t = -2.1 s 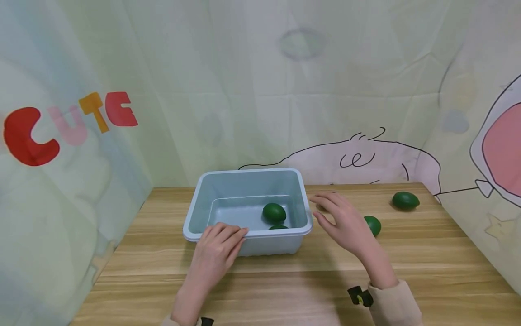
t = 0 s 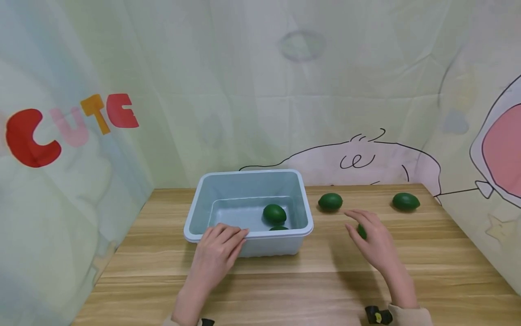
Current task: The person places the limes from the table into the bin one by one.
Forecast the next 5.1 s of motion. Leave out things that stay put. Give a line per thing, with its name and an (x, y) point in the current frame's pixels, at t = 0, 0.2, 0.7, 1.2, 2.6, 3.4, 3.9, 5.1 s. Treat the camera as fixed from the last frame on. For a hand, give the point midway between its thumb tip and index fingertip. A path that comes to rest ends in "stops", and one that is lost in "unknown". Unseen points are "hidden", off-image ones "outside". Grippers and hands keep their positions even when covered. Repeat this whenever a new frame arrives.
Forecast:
right hand: (335, 218) (339, 218) (350, 218) (351, 216) (348, 223) (349, 224) stops

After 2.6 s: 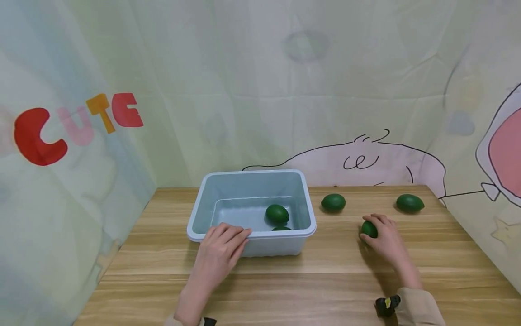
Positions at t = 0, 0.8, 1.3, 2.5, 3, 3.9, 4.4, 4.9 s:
green lime: (372, 229) (373, 230) (374, 230) (375, 234) (373, 233) (363, 234) (360, 231) (356, 226)
right hand: (351, 224) (352, 225) (352, 225) (353, 229) (352, 229) (342, 228) (339, 226) (336, 222)

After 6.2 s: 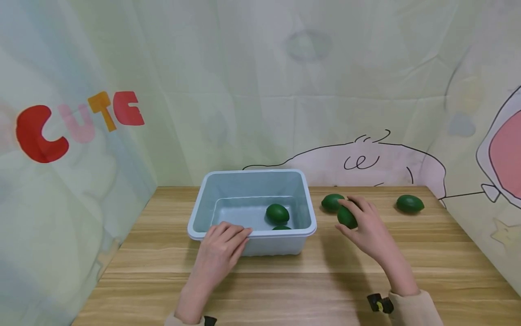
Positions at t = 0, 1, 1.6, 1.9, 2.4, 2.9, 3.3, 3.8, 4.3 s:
green lime: (348, 216) (338, 208) (333, 206) (330, 204) (324, 202) (319, 201) (314, 199) (308, 198) (298, 197)
right hand: (327, 212) (316, 207) (311, 205) (309, 204) (302, 202) (296, 202) (292, 201) (287, 200) (277, 199)

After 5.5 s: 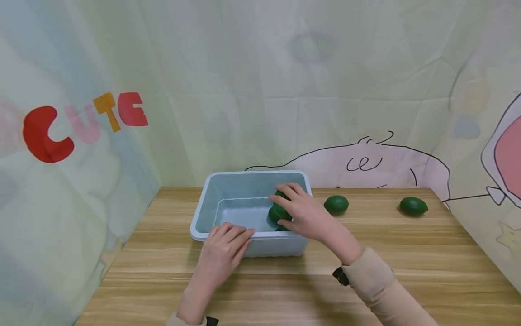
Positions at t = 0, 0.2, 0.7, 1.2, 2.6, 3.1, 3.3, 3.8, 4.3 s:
green lime: (284, 206) (282, 207) (280, 209) (276, 215) (242, 215) stops
right hand: (265, 209) (263, 210) (260, 212) (260, 212) (273, 208) (281, 208) (284, 208) (292, 206) (303, 201)

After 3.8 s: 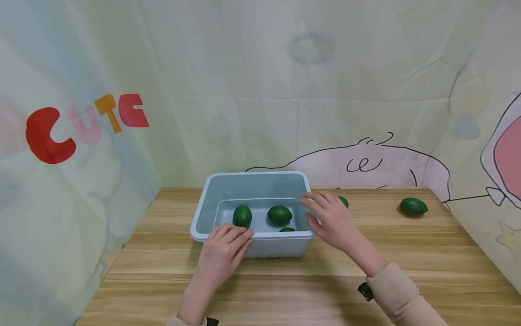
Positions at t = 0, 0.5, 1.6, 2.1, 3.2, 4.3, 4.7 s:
right hand: (292, 207) (303, 202) (311, 199) (312, 200) (320, 202) stops

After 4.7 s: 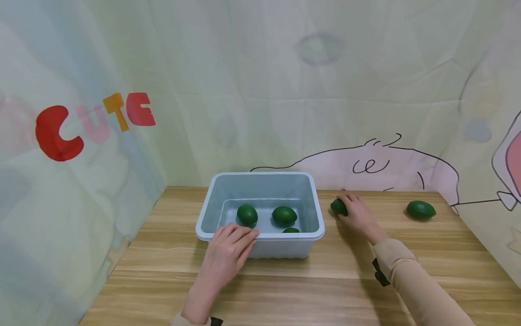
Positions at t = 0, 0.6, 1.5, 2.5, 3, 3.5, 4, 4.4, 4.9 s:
green lime: (342, 207) (342, 207) (342, 206) (342, 201) (341, 196) (341, 195) (338, 192) (337, 190) (331, 189)
right hand: (327, 204) (328, 204) (328, 204) (328, 200) (329, 196) (328, 194) (326, 191) (324, 191) (320, 189)

